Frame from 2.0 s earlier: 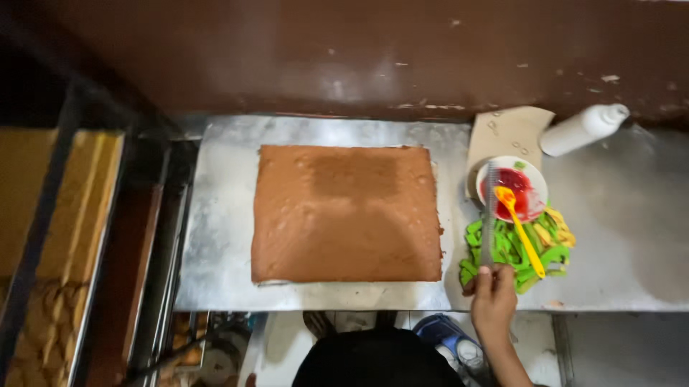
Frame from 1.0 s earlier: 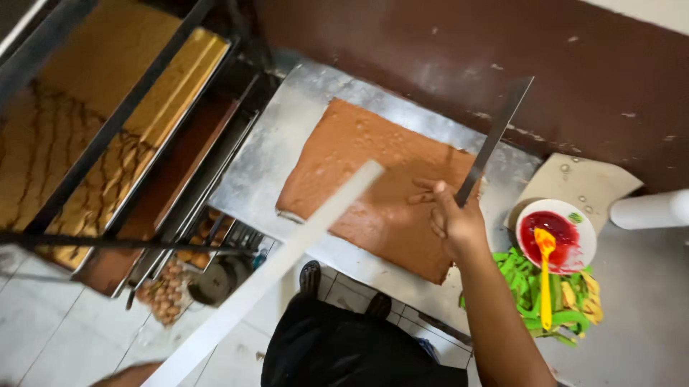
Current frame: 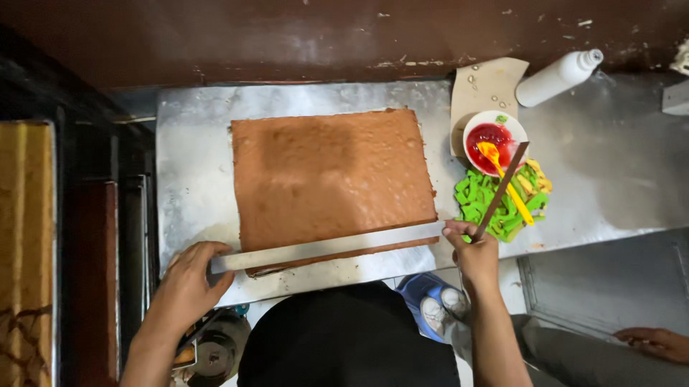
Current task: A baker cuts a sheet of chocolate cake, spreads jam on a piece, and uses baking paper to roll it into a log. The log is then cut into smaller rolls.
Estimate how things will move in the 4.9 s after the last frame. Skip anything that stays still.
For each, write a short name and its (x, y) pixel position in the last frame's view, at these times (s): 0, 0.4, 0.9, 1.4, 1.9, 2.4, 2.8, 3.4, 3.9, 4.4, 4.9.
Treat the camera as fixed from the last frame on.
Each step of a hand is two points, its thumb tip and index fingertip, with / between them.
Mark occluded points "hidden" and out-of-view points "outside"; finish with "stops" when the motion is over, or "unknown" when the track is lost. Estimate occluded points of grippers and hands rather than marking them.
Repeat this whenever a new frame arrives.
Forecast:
serrated knife: (497, 199) (497, 204) (499, 205) (475, 221) (379, 314) (370, 307) (367, 304) (435, 285) (430, 276) (410, 262) (356, 176)
long metal ruler: (328, 247) (330, 247) (332, 243) (330, 243) (329, 244) (329, 243) (331, 243) (313, 157) (305, 119) stops
left hand: (231, 276)/(228, 252) (234, 277)/(230, 253) (241, 269)/(229, 257) (241, 270)/(230, 257) (239, 268)/(228, 257) (240, 267)/(229, 256) (240, 266)/(228, 257) (219, 188)/(201, 178) (222, 135)/(211, 121) stops
right hand: (445, 229)/(446, 225) (448, 235)/(449, 224) (451, 233)/(451, 226) (468, 267)/(462, 265) (392, 364)/(389, 355) (382, 352)/(380, 343) (381, 350)/(380, 342) (423, 337)/(426, 335) (422, 323)/(419, 326) (405, 306)/(405, 310) (361, 224)/(363, 219)

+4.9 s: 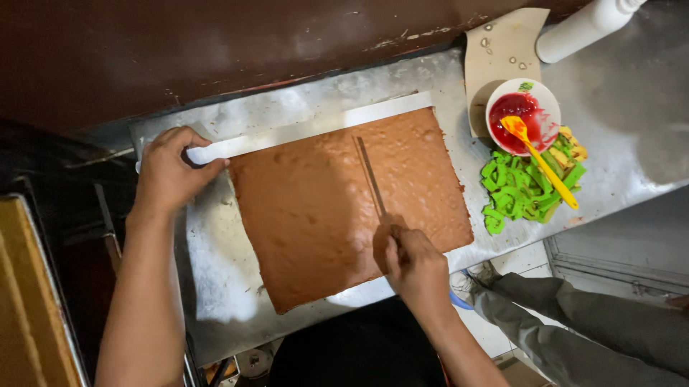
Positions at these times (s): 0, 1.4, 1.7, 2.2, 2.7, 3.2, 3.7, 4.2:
serrated knife: (376, 188) (446, 295) (449, 315) (415, 300) (418, 299) (408, 305) (399, 295) (433, 252)
long metal ruler: (310, 127) (484, 120) (387, 153) (354, 229) (359, 234) (356, 232) (352, 223) (360, 231)
left hand: (222, 162)/(205, 151) (353, 278)/(346, 265) (407, 303)/(392, 284) (349, 190)/(323, 129) (355, 191)/(330, 131) (353, 192)/(332, 130) (350, 205)/(331, 130) (351, 208)/(328, 137)
right hand: (391, 241)/(391, 235) (434, 300)/(439, 292) (410, 327)/(412, 328) (392, 341)/(391, 337) (390, 343)/(388, 336) (384, 350)/(385, 349) (380, 340)/(380, 336) (446, 300)/(437, 296)

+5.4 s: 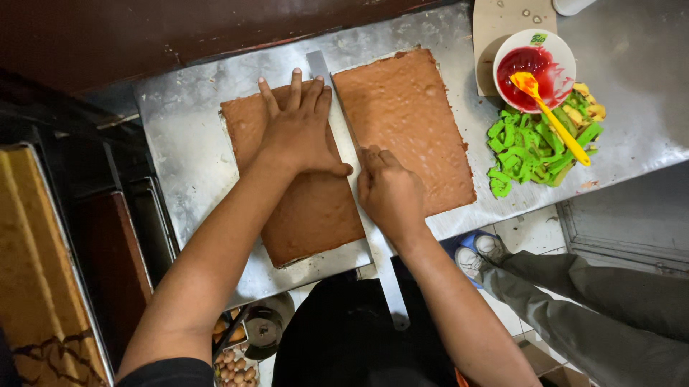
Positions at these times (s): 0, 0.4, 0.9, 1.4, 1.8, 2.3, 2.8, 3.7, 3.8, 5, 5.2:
serrated knife: (351, 129) (369, 186) (453, 322) (422, 278) (411, 254) (352, 120) (349, 126) (362, 164) (371, 193) (483, 242) (455, 219)
long metal ruler: (357, 190) (358, 188) (357, 186) (356, 195) (212, 204) (207, 271) (213, 271) (216, 249) (216, 247) (218, 253) (218, 253)
left hand: (353, 175)/(326, 88) (351, 182)/(325, 86) (351, 182)/(322, 89) (358, 214)/(327, 174) (262, 241)/(253, 214) (233, 288)/(221, 274) (235, 279)/(206, 263) (222, 269)/(225, 272) (228, 269)/(230, 261) (234, 145)/(211, 128) (220, 84)/(218, 93)
right hand: (369, 171)/(361, 155) (386, 226)/(383, 212) (488, 375)/(476, 364) (392, 299)/(411, 299) (397, 275)/(402, 267) (373, 167)/(366, 151) (364, 161)/(366, 168) (379, 211)/(376, 201) (387, 227)/(378, 207) (452, 286)/(456, 278) (421, 251)/(418, 250)

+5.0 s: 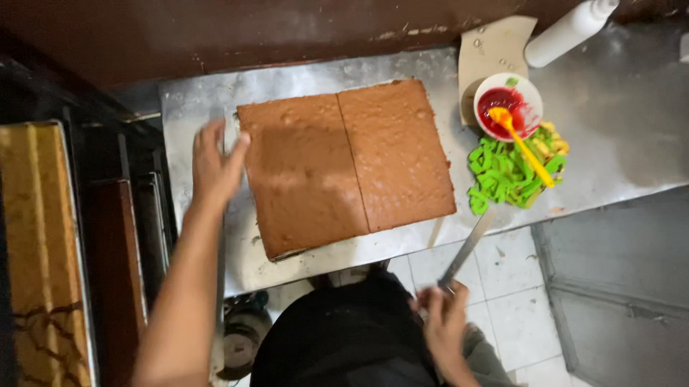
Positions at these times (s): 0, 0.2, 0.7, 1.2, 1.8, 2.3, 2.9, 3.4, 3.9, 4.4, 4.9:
serrated knife: (464, 253) (439, 228) (480, 180) (441, 106) (335, 116) (333, 115) (333, 116) (333, 115) (333, 120) (340, 145) (353, 178)
left hand: (246, 141)/(227, 126) (242, 87)/(236, 98) (244, 177)/(235, 188) (285, 276)/(272, 259) (311, 296)/(288, 254) (309, 291)/(289, 252) stops
right hand: (434, 292)/(438, 286) (407, 256)/(405, 255) (431, 200)/(431, 198) (426, 142)/(433, 146) (350, 152)/(349, 153) (347, 151)/(349, 156) (347, 153)/(348, 157) (346, 152)/(346, 155) (349, 161)/(350, 168) (356, 186)/(360, 196) (367, 214)/(365, 215)

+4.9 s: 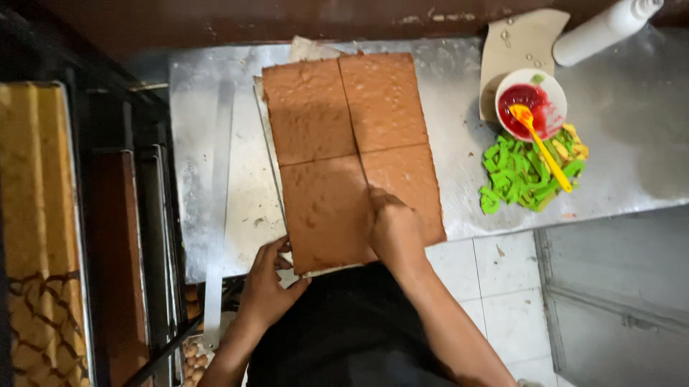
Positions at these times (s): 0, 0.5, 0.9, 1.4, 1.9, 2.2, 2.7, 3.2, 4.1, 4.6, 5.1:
serrated knife: (362, 167) (367, 199) (371, 219) (374, 241) (377, 261) (407, 301) (587, 216) (599, 178) stops
chocolate sheet cake on a tray: (356, 155) (356, 155) (356, 155) (356, 155) (356, 155) (356, 155) (356, 155) (356, 155) (353, 131) (311, 121) (311, 130)
left hand: (306, 280)/(288, 238) (305, 282)/(287, 238) (305, 280)/(287, 238) (306, 281)/(287, 239) (303, 280)/(284, 238) (306, 282)/(282, 239) (365, 276)/(327, 218) (287, 298)/(273, 288) (318, 270)/(305, 281) (266, 258)/(242, 263) (289, 251)/(268, 232)
right hand: (374, 205)/(372, 206) (383, 243)/(379, 234) (385, 267)/(380, 246) (384, 290)/(383, 270) (383, 297)/(383, 274) (432, 351)/(426, 332) (557, 256)/(561, 250) (602, 193)/(611, 189) (464, 195)/(443, 188) (413, 177)/(401, 164) (402, 188)/(391, 181)

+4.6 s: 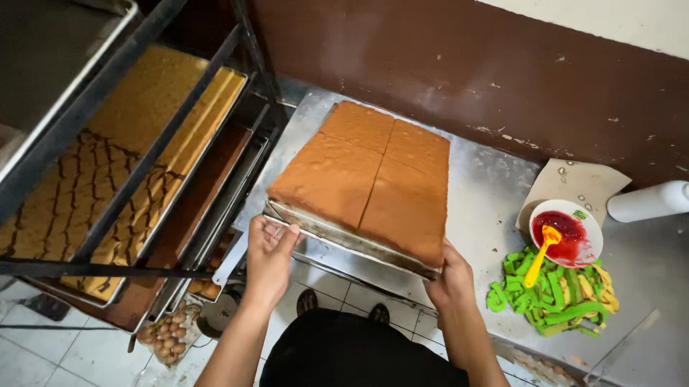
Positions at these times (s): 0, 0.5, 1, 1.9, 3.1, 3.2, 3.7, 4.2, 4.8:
chocolate sheet cake on a tray: (379, 161) (374, 171) (345, 159) (305, 154) (328, 155) (329, 160) (329, 169) stops
brown baking paper sheet: (402, 119) (402, 119) (402, 119) (410, 178) (437, 237) (435, 237) (523, 242) (431, 247) (430, 245)
left hand: (296, 229)/(279, 222) (310, 252)/(304, 229) (278, 251)/(274, 217) (237, 238)/(232, 211) (260, 240)/(247, 230) (262, 246)/(245, 241) (270, 264)/(262, 249) (298, 331)/(293, 318) (394, 306)/(397, 284)
right hand: (436, 246)/(432, 232) (422, 246)/(416, 237) (395, 238)/(392, 223) (401, 212)/(413, 192) (422, 282)/(424, 287) (423, 280)/(424, 284) (545, 266)/(547, 271) (395, 276)/(398, 258) (430, 263)/(433, 252)

